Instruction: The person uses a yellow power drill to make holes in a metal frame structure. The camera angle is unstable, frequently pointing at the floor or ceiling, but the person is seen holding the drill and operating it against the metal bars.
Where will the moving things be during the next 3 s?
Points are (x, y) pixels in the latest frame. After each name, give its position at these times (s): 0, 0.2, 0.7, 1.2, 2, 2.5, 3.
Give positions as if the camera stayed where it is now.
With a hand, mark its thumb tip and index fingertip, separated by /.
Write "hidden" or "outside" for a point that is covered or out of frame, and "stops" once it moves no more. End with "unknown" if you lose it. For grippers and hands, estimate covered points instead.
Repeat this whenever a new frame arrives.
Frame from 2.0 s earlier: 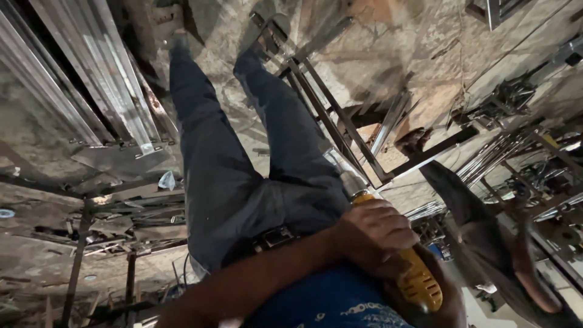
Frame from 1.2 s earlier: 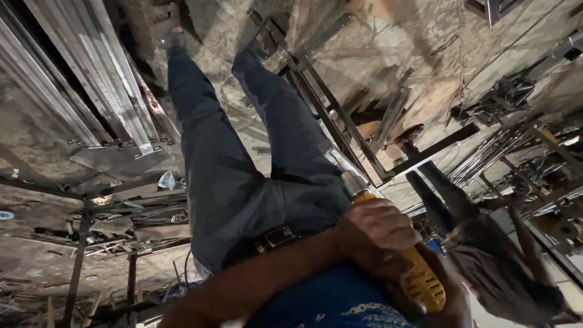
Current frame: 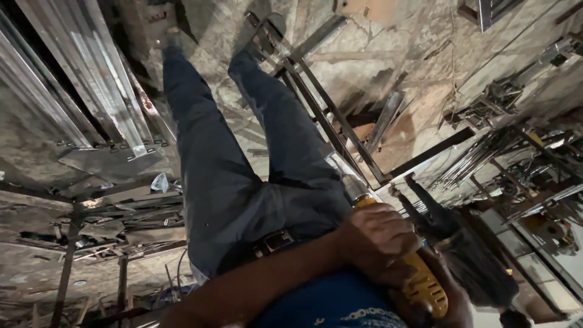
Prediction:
right hand: (415, 294)/(427, 248) (414, 305)/(427, 250) (416, 297)/(428, 252) (409, 300)/(424, 252) (410, 293)/(424, 250) unknown

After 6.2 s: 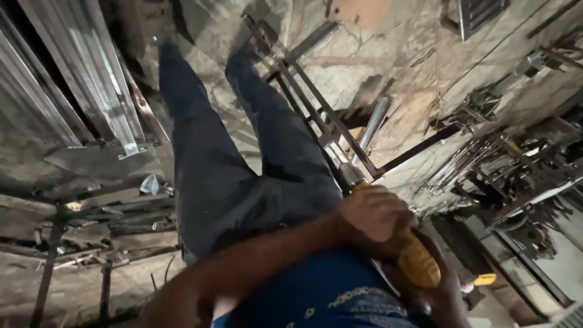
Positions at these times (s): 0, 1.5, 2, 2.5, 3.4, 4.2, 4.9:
yellow power drill: (391, 227) outside outside outside outside outside outside
left hand: (407, 236)/(405, 218) outside outside outside outside outside outside/(428, 323)

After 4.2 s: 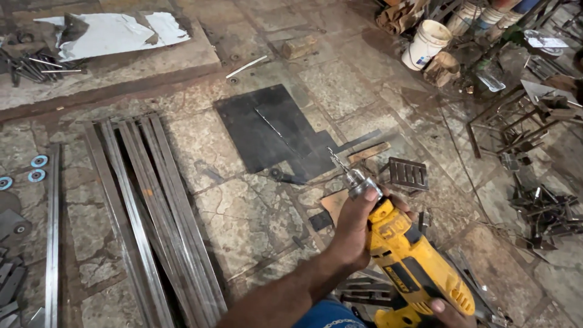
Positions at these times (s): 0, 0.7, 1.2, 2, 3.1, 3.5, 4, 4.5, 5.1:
yellow power drill: (407, 258) (407, 254) (391, 276) (391, 270) (382, 262) stops
left hand: (372, 193)/(385, 195) (371, 244)/(369, 254) (403, 276)/(396, 263) (402, 261)/(395, 260) (392, 253)/(385, 252) (392, 255)/(384, 252) (386, 253)/(380, 253) (387, 248)/(381, 248) (383, 250)/(381, 252)
right hand: (433, 297)/(422, 266) (434, 285)/(429, 260) (410, 300)/(407, 287) (406, 291)/(408, 282) (391, 277)/(391, 264) (388, 276)/(389, 258) (400, 283)/(399, 259) (401, 280)/(402, 267) (397, 277)/(401, 260)

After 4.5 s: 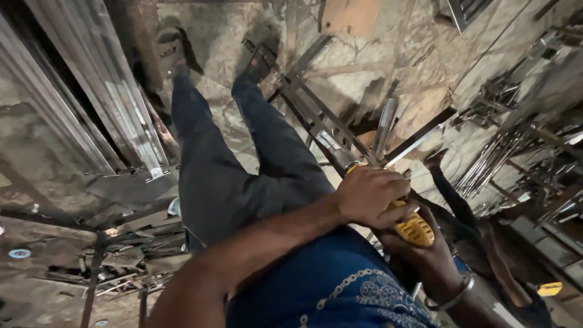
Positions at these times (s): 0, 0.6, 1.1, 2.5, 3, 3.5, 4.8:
right hand: (388, 237)/(397, 211) (389, 238)/(406, 210) (388, 237)/(397, 212) (392, 240)/(410, 202) (390, 237)/(405, 200) (390, 241)/(406, 201) (390, 241)/(408, 206)

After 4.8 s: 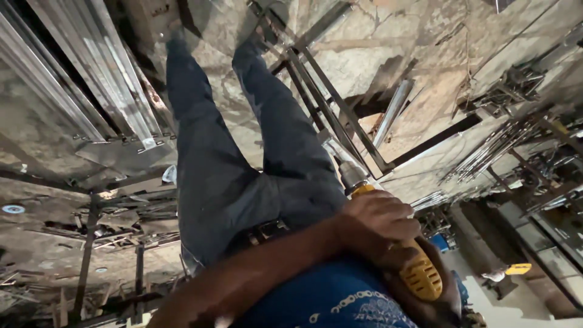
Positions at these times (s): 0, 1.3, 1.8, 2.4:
right hand: (388, 275)/(413, 237) (394, 296)/(413, 239) (396, 284)/(418, 242) (391, 275)/(413, 241)

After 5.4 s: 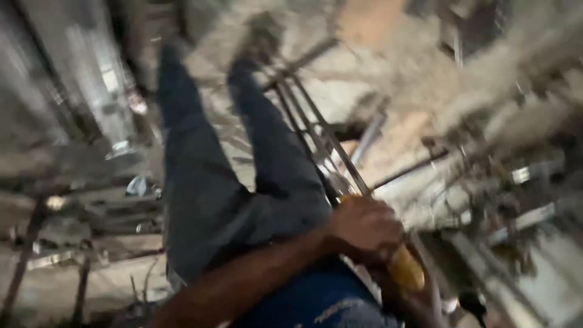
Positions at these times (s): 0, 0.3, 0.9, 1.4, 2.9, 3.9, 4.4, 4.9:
yellow power drill: (381, 237) (395, 272) outside (331, 301) outside (442, 306) (479, 269) (485, 244)
left hand: (401, 247)/(397, 234) (415, 294)/(409, 267) (230, 148)/(215, 125) (401, 144)/(389, 111) (569, 198)/(551, 178) (559, 265)/(533, 246) (498, 299)/(473, 278) (499, 270)/(479, 249)

